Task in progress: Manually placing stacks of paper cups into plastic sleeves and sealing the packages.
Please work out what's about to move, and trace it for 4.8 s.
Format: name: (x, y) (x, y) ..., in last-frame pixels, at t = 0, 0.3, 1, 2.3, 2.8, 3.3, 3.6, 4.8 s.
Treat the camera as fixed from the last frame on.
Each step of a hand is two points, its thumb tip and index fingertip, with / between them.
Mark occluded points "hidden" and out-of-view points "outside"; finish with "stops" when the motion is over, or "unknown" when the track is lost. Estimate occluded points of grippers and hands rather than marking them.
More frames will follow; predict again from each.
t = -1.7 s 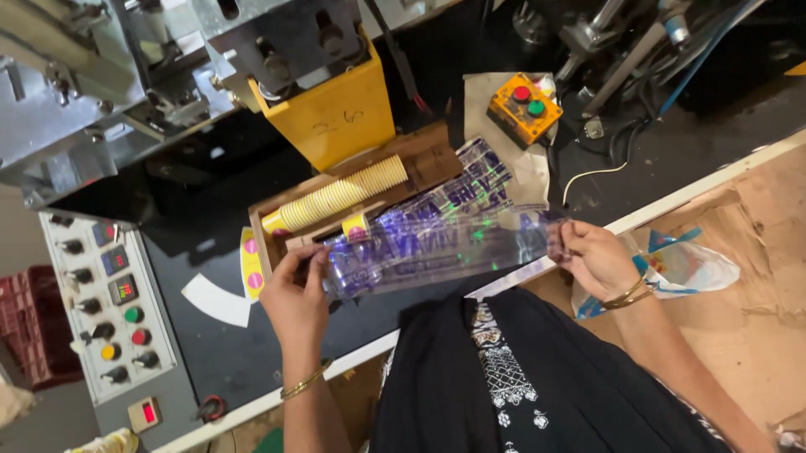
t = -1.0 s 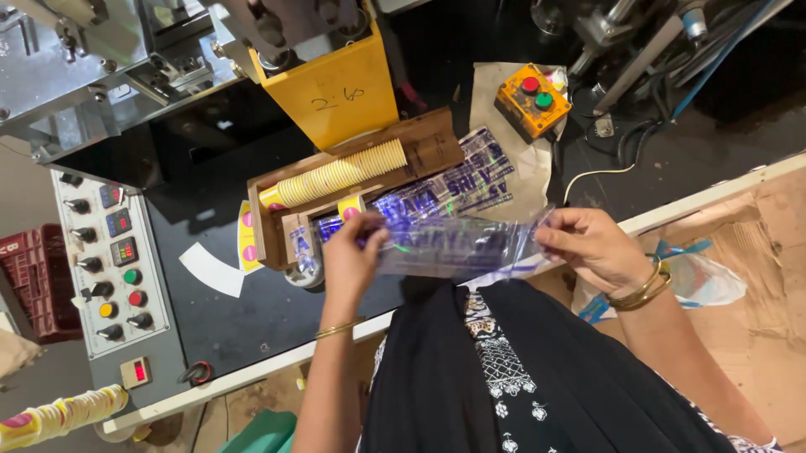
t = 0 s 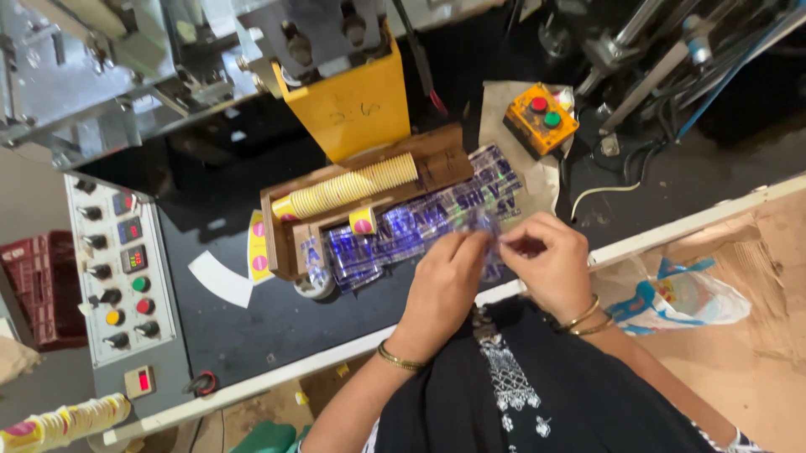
clear plastic sleeve with blue print: (482, 239) (496, 270) (533, 193) (478, 210) (459, 248) (489, 206) (518, 134) (517, 115)
long stack of yellow paper cups: (346, 187) (346, 187) (346, 187) (347, 197) (347, 197) (395, 257) (440, 275) (504, 278)
left hand: (478, 258)/(486, 235) (485, 255)/(485, 245) (458, 270)/(457, 252) (287, 223)/(284, 200) (297, 176)/(295, 145) (372, 138)/(385, 112) (442, 131)/(460, 101) (458, 180)/(463, 161)
right hand: (502, 244)/(505, 238) (498, 252)/(499, 242) (595, 194)/(587, 190) (407, 210)/(409, 218) (442, 246)/(448, 255) (553, 141)/(544, 131) (511, 74)/(522, 65) (533, 186)/(543, 190)

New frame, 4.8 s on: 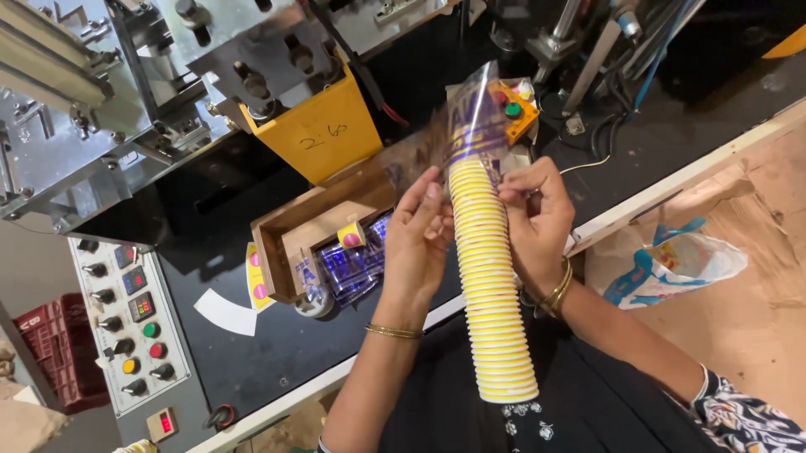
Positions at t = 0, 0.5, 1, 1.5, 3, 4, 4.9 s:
clear plastic sleeve with blue print: (476, 120) (474, 136) (501, 170) (506, 253) (424, 304) (432, 281) (385, 341)
long stack of yellow paper cups: (489, 277) (486, 277) (501, 229) (512, 266) (410, 316) (426, 286) (368, 354)
left hand: (432, 189)/(436, 170) (435, 187)/(440, 194) (446, 293)/(440, 299) (484, 274)/(476, 269) (420, 275)/(438, 297) (433, 277)/(438, 266) (406, 346)/(373, 303)
right hand: (502, 184)/(512, 187) (496, 199)/(502, 199) (535, 283)/(547, 291) (504, 280)/(519, 272) (498, 333)/(479, 337) (461, 277)/(463, 267) (457, 311)/(464, 311)

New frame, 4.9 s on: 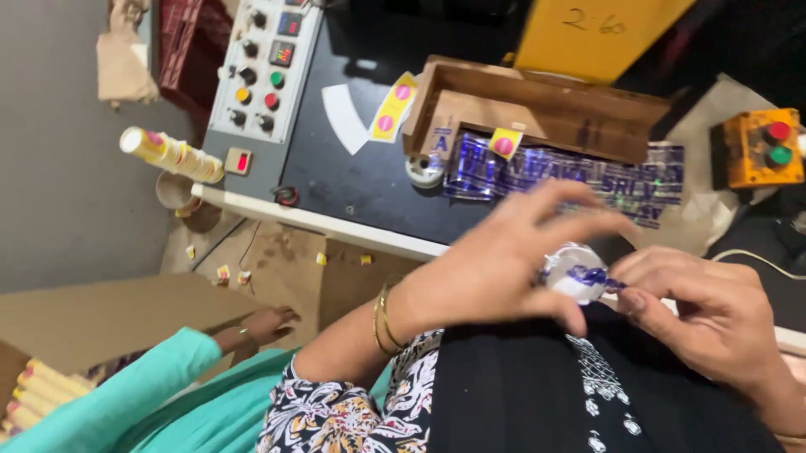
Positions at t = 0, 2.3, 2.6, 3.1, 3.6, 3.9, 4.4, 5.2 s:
clear plastic sleeve with blue print: (579, 273) (382, 161) stops
long stack of yellow paper cups: (573, 276) (382, 161) stops
stack of yellow paper cups: outside outside outside outside outside outside (674, 165) (685, 167)
yellow paper cup with pink logo: (505, 143) (505, 143) (505, 143) (505, 143) (505, 143) (505, 143) (505, 143) (430, 98)
left hand: (579, 291)/(592, 228) (710, 188)/(755, 157) outside outside unknown
right hand: (620, 293)/(626, 300) outside outside unknown

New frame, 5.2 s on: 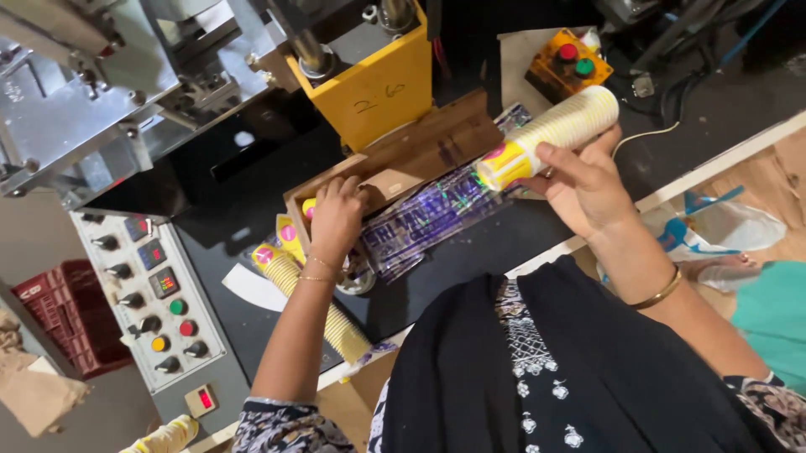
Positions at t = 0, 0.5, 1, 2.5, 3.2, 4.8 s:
stack of yellow paper cups: (552, 136) (518, 141) (416, 164) (369, 179) stops
yellow paper cup with white band: (501, 166) (446, 184) (265, 290) hidden (312, 315) (312, 315)
left hand: (363, 205)/(365, 195) (455, 205)/(438, 171) (281, 293)/(255, 278) unknown
right hand: (548, 148)/(559, 106) (492, 174)/(568, 113) (395, 169)/(418, 151) (561, 176)/(555, 170) (628, 179)/(618, 176) (706, 181)/(688, 180)

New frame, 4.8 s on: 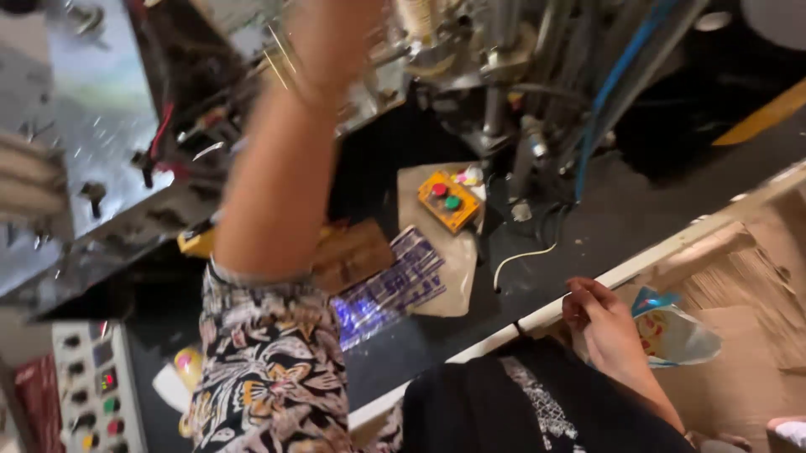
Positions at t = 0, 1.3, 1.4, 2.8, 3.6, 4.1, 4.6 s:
left hand: (472, 61)/(493, 11) (326, 331)/(316, 311) (328, 337)/(319, 318) (394, 384)/(399, 366) (397, 389)/(403, 372) (393, 399)/(400, 377) (345, 334)/(343, 318)
right hand: (578, 287)/(568, 284) (476, 293)/(473, 285) (476, 293)/(474, 285) outside unknown

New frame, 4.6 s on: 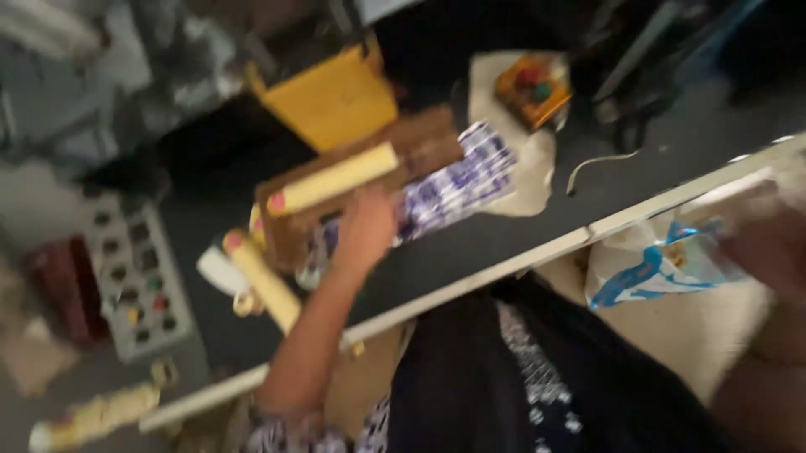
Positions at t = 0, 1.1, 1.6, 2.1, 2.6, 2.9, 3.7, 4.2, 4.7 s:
stack of yellow paper cups: (332, 180) (332, 180) (332, 180) (332, 180) (317, 178) (315, 175) (311, 177) (330, 170) (330, 170)
short stack of yellow paper cups: hidden outside (492, 11) (408, 161) (384, 160) (382, 151) hidden hidden hidden
yellow paper cup with pink logo: hidden hidden hidden hidden hidden hidden (408, 152) (392, 176) (405, 190)
left hand: (403, 221)/(401, 206) outside outside (420, 175)/(426, 149) (380, 183)/(371, 146) (392, 168)/(379, 135) (385, 158)/(371, 130) (363, 240)/(362, 222) (356, 219)/(361, 209)

